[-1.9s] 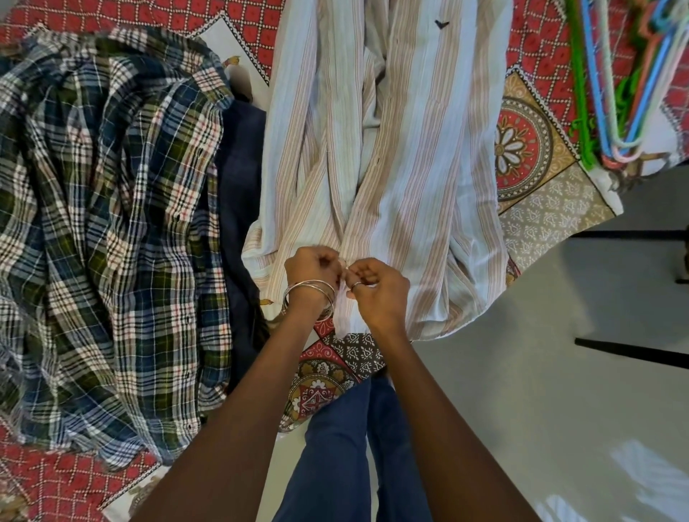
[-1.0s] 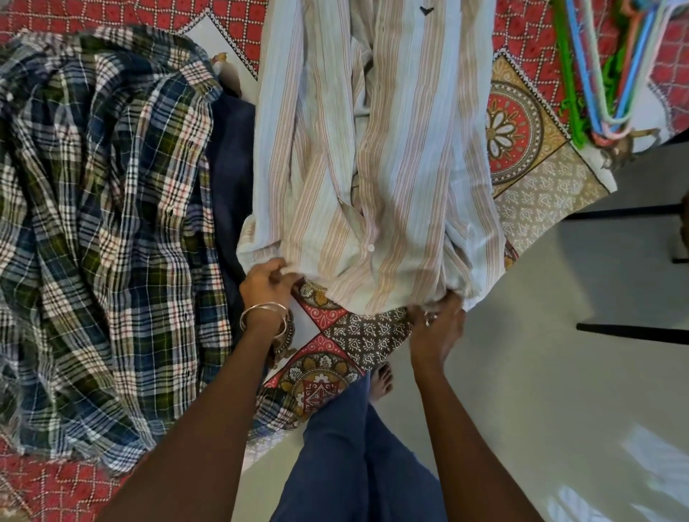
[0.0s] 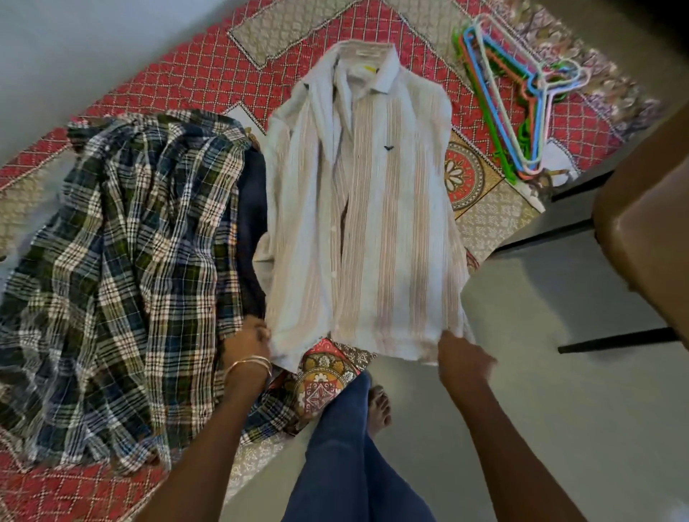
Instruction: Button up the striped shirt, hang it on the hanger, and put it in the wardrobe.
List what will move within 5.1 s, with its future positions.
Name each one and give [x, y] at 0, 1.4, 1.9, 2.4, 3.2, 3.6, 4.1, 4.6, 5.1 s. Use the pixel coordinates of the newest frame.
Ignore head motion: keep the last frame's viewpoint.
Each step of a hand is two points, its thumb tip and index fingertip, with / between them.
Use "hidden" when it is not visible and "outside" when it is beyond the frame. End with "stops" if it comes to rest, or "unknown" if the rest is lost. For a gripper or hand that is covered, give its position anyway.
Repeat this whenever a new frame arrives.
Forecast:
left hand: [269, 334]/[264, 331] [334, 283]/[337, 281] [339, 283]/[337, 281] [339, 282]/[338, 280] [342, 275]/[340, 279] [328, 262]/[332, 266] [335, 239]/[338, 238] [344, 235]/[347, 237] [348, 231]/[351, 237]
right hand: [451, 356]/[446, 344] [349, 279]/[346, 274] [354, 286]/[350, 276] [356, 287]/[347, 278] [349, 284]/[347, 279] [366, 274]/[358, 272] [357, 243]/[354, 246] [357, 239]/[356, 233] [355, 238]/[356, 234]

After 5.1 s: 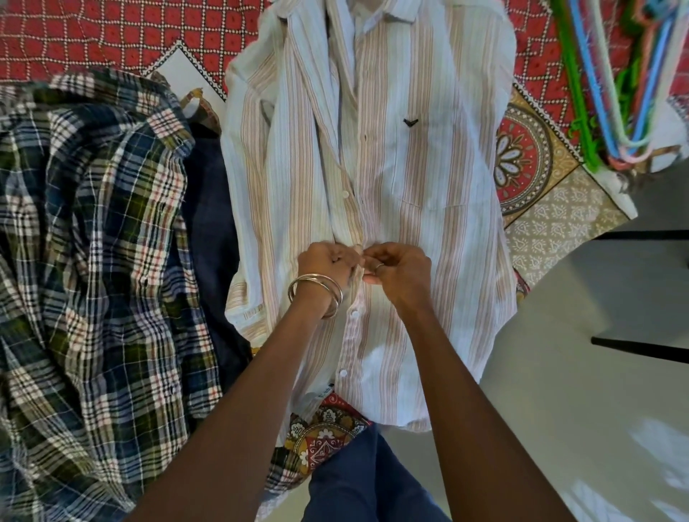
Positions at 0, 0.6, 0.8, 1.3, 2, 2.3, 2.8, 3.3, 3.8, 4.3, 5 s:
striped button-up shirt: [364, 215] [365, 218] [364, 219] [368, 213] [366, 205] [366, 204] [366, 206] [365, 205] [368, 207] [366, 204] [374, 245]
left hand: [355, 251]/[358, 264] [343, 249]/[347, 252] [321, 218]/[337, 209] [337, 192]/[342, 194] [353, 194]/[357, 194] [362, 188]/[357, 186] [356, 190]/[356, 183] [349, 189]/[350, 169] [301, 178]/[287, 163] [320, 183]/[306, 198] [308, 235]/[308, 211]
right hand: [364, 262]/[366, 255] [375, 259]/[367, 262] [376, 214]/[376, 211] [380, 203]/[379, 202] [372, 198]/[363, 195] [363, 202]/[364, 195] [376, 203]/[364, 199] [369, 195]/[363, 193] [429, 171]/[428, 174] [429, 189]/[447, 199] [456, 240]/[463, 201]

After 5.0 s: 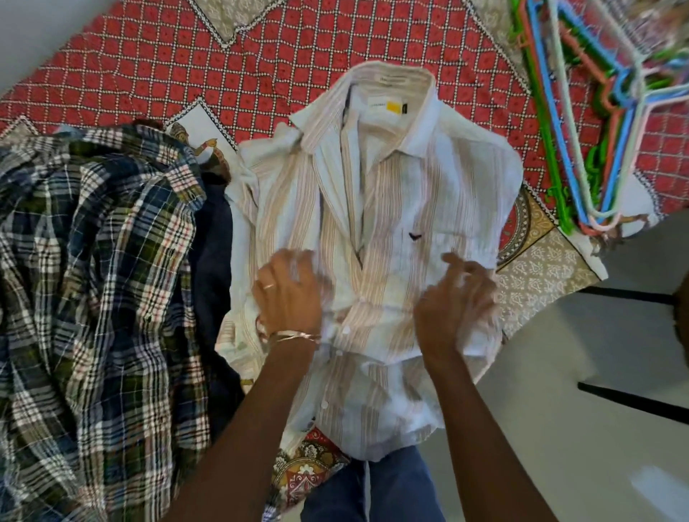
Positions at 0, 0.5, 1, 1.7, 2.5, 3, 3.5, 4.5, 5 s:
left hand: [301, 283]/[303, 261] [345, 250]/[357, 239] [355, 248]/[353, 244] [362, 241]/[367, 236] [364, 246]/[367, 240] [366, 245]/[366, 239] [371, 239]/[369, 240] [309, 192]/[311, 175] [274, 90]/[264, 104]
right hand: [436, 295]/[443, 261] [365, 250]/[380, 247] [373, 231]/[379, 247] [375, 247]/[375, 238] [381, 244]/[381, 240] [383, 246]/[377, 241] [376, 253]/[379, 243] [428, 206]/[422, 208] [460, 172]/[458, 163]

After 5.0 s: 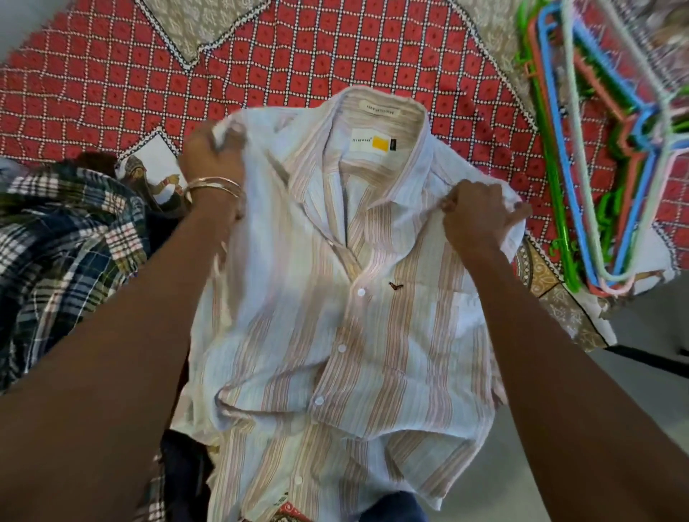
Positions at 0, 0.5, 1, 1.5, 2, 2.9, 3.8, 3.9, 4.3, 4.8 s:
striped button-up shirt: [344, 342] [335, 308] [338, 305] [336, 309] [319, 324] [374, 279] [342, 307] stops
pale green plastic hanger: [622, 140] [622, 140] [622, 140] [622, 140] [622, 140] [674, 100] outside outside [390, 6] [402, 133]
left hand: [235, 118]/[226, 132] [301, 153]/[263, 132] [302, 80]/[297, 94] [334, 251]/[338, 213] [335, 214]/[358, 220] [543, 142]/[542, 154] [326, 81]/[318, 92] [332, 78]/[302, 80] [282, 100]/[272, 103] [261, 91]/[248, 92]
right hand: [459, 207]/[456, 195] [432, 154]/[456, 156] [464, 107]/[457, 110] [404, 249]/[390, 201] [475, 241]/[475, 223] outside [497, 62]/[524, 40] [509, 11]/outside [440, 19]/[438, 19] [459, 115]/[458, 117]

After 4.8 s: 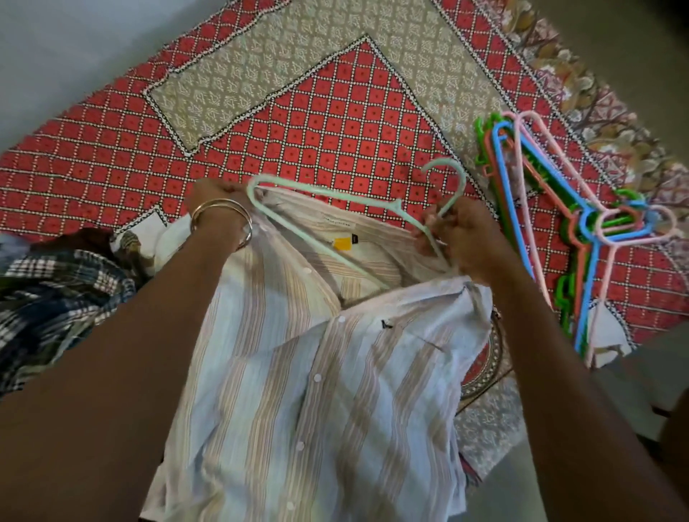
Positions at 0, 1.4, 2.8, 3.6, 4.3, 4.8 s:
striped button-up shirt: [321, 385] [325, 367] [323, 385] stops
pale green plastic hanger: [379, 235] [354, 215] stops
left hand: [255, 191]/[243, 189] [306, 362]/[295, 332] [326, 319]/[332, 311] [327, 316]/[334, 311] [327, 318]/[336, 312] [341, 305]/[336, 312]
right hand: [428, 222]/[426, 226] [348, 368]/[374, 347] [342, 323]/[339, 317] [347, 317]/[339, 314] [346, 321]/[343, 315] [344, 326]/[343, 321]

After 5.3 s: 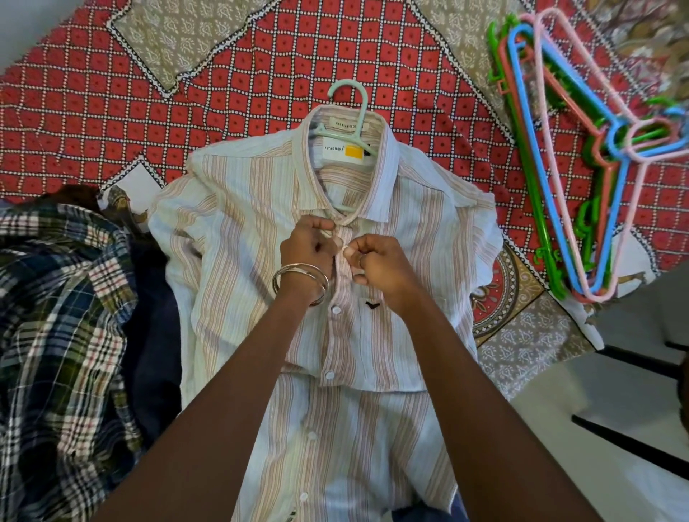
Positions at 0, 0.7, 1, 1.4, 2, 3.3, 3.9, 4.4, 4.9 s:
striped button-up shirt: [335, 326] [334, 323] [337, 318] [337, 314] [337, 316] [338, 315] [337, 259] [351, 253] [386, 341]
pale green plastic hanger: [351, 146] [351, 146] [351, 146] [351, 146] [351, 146] [350, 146] [376, 58] [396, 17] outside
left hand: [331, 240]/[331, 228] [346, 192]/[353, 183] [342, 187]/[348, 171] [342, 188]/[342, 184] [352, 206]/[359, 163] [257, 180]/[233, 140] unknown
right hand: [347, 251]/[345, 255] [364, 208]/[356, 199] [355, 206]/[354, 198] [352, 195]/[355, 185] [360, 194]/[354, 188] [344, 135]/[370, 114] [383, 8]/outside outside unknown

